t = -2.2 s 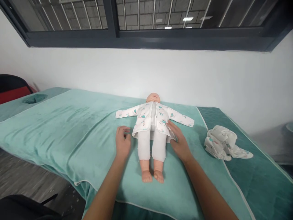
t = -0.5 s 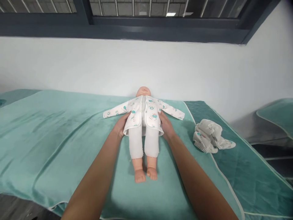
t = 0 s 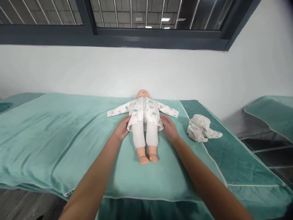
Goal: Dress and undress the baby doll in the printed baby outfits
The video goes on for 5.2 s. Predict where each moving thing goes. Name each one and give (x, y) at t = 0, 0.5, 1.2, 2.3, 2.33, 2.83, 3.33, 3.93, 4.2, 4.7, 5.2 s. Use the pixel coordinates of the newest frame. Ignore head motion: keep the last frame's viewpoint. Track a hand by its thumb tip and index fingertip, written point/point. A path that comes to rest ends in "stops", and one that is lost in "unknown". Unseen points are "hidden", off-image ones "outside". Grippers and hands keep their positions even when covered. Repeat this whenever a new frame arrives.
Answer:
printed baby pants: (201, 128) (202, 128) (127, 178) outside outside (125, 191) (122, 167) (131, 164) (133, 158) (146, 171) (149, 174)
left hand: (133, 117)/(136, 114) (126, 147)/(127, 138) (90, 157)/(87, 126) unknown
right hand: (160, 120)/(160, 116) (199, 142)/(196, 141) (119, 116)/(99, 117) unknown

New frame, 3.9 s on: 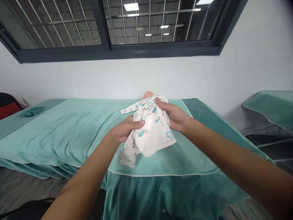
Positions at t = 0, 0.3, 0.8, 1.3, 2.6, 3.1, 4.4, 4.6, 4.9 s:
printed baby pants: (150, 127) (150, 127) (157, 147) (160, 147) (157, 125) (154, 122) (153, 120) stops
left hand: (145, 123)/(152, 117) (147, 112)/(152, 107) unknown
right hand: (153, 98)/(145, 109) (160, 106)/(149, 111) (163, 136)/(163, 137) (167, 136)/(164, 138) (166, 115)/(166, 118) (164, 114)/(166, 115) (152, 115)/(152, 115) (153, 111)/(154, 112) (157, 112)/(157, 110)

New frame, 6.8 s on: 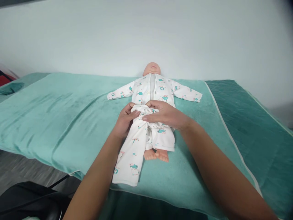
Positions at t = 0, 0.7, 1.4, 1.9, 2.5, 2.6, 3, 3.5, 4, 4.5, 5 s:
printed baby pants: (146, 133) (147, 129) (150, 130) (149, 133) (151, 129) (151, 128) (151, 128) (152, 128) (156, 146) (158, 152) (154, 150)
left hand: (142, 112)/(137, 112) (145, 120)/(145, 117) (146, 128)/(145, 124) (141, 116)/(143, 117) (143, 125)/(145, 123) (142, 121)/(145, 121) (139, 116)/(143, 114) (138, 116)/(146, 115) (154, 148)/(159, 148) (155, 171)/(158, 163) (144, 163)/(146, 159)
right hand: (143, 120)/(144, 114) (145, 106)/(146, 107) (145, 108)/(149, 107) (146, 131)/(142, 125) (143, 115)/(143, 112) (144, 115)/(143, 112) (145, 118)/(143, 112) (143, 115)/(144, 111) (147, 137)/(149, 130) (158, 135)/(150, 136) (154, 135)/(155, 135)

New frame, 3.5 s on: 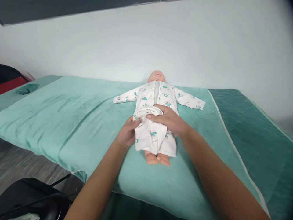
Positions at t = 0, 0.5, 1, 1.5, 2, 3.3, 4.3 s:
printed baby pants: (154, 132) (158, 150) (159, 156) (155, 155) (155, 153) (154, 137) (153, 138)
left hand: (142, 120)/(149, 119) (155, 151)/(160, 152) (156, 174)/(159, 167) (145, 166)/(147, 163) (140, 154)/(144, 153) (137, 122)/(138, 125) (136, 124)/(136, 122)
right hand: (147, 119)/(147, 115) (149, 140)/(151, 135) (160, 139)/(152, 140) (156, 139)/(157, 139) (153, 146)/(157, 142) unknown

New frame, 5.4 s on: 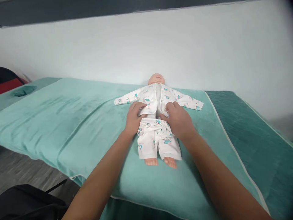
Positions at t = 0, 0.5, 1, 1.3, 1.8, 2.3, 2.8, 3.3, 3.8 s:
printed baby pants: (158, 137) (158, 137) (158, 137) (158, 137) (157, 139) (157, 136) (154, 124) stops
printed baby jacket: (158, 99) (155, 100) (157, 104) (157, 104) (156, 93) stops
left hand: (146, 113)/(147, 108) (120, 101)/(122, 102) (117, 113)/(116, 115) (121, 114)/(121, 108) (143, 126)/(143, 125) (138, 118)/(135, 120) (137, 97)/(135, 99) (142, 96)/(140, 100) (143, 98)/(145, 103)
right hand: (161, 114)/(165, 113) (178, 101)/(180, 105) (206, 119)/(204, 114) (197, 118)/(197, 114) (174, 132)/(176, 130) (177, 126)/(180, 130) (174, 98)/(178, 106) (169, 96)/(173, 103) (169, 110)/(170, 109)

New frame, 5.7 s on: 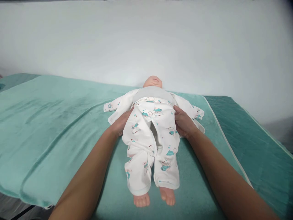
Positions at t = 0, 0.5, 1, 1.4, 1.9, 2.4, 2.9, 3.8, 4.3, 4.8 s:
right hand: (166, 116)/(165, 107) (166, 116)/(166, 107) (165, 116)/(166, 108) (165, 115)/(165, 109) (167, 114)/(164, 112) (170, 115)/(167, 114) (170, 114)/(170, 116) (170, 113)/(172, 110) (172, 110)/(172, 107) (165, 113)/(169, 111)

